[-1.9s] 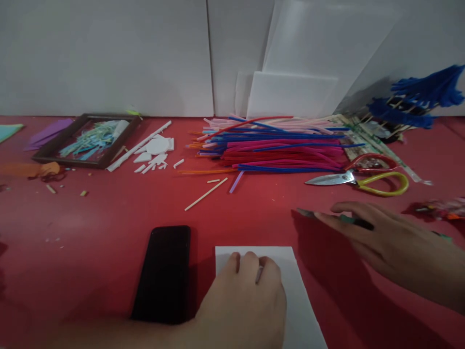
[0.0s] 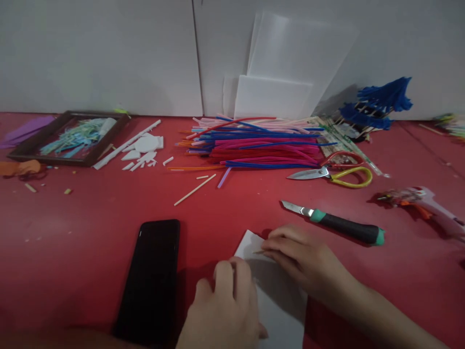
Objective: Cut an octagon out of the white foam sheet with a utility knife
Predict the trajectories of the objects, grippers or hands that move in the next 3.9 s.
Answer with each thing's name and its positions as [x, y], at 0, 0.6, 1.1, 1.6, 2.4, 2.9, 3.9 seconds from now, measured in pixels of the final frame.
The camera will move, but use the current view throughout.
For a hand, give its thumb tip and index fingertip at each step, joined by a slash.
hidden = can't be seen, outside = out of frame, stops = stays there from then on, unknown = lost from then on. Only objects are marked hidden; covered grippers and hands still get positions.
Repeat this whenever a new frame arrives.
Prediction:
white foam sheet: [265, 296] [262, 282] stops
right hand: [269, 244]/[259, 251] [271, 248]/[257, 251] [277, 242]/[269, 243] [274, 239]/[267, 246] [273, 240]/[267, 247] [275, 240]/[266, 245] [287, 232]/[278, 235]

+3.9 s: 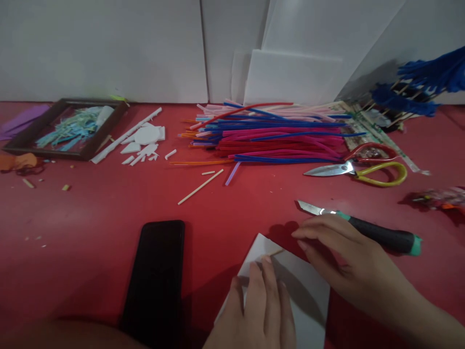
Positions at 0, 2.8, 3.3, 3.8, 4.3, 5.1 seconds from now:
black and green utility knife: [359, 228] hidden [362, 232] [373, 239] [344, 218] [349, 207]
short wooden stick: [275, 254] [275, 254] [275, 254] [275, 254] [265, 229] [252, 195]
left hand: [270, 305]/[276, 281] [274, 308]/[279, 279] [275, 307]/[278, 280] [271, 305]/[278, 278] [257, 269]/[261, 269] [221, 206]/[230, 207]

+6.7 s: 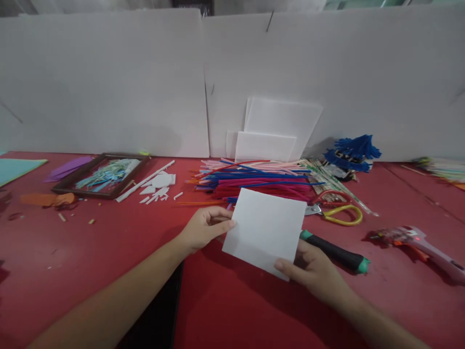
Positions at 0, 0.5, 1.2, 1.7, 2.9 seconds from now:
white foam sheet: [264, 232] [255, 245] [261, 219] [265, 243] [266, 303]
left hand: [241, 225]/[236, 222] [239, 220]/[237, 215] [233, 211]/[223, 187] [238, 222]/[235, 201] [208, 228]/[209, 234]
right hand: [273, 258]/[266, 244] [290, 241]/[288, 250] [287, 240]/[287, 249] [299, 233]/[295, 244] [284, 267]/[280, 255]

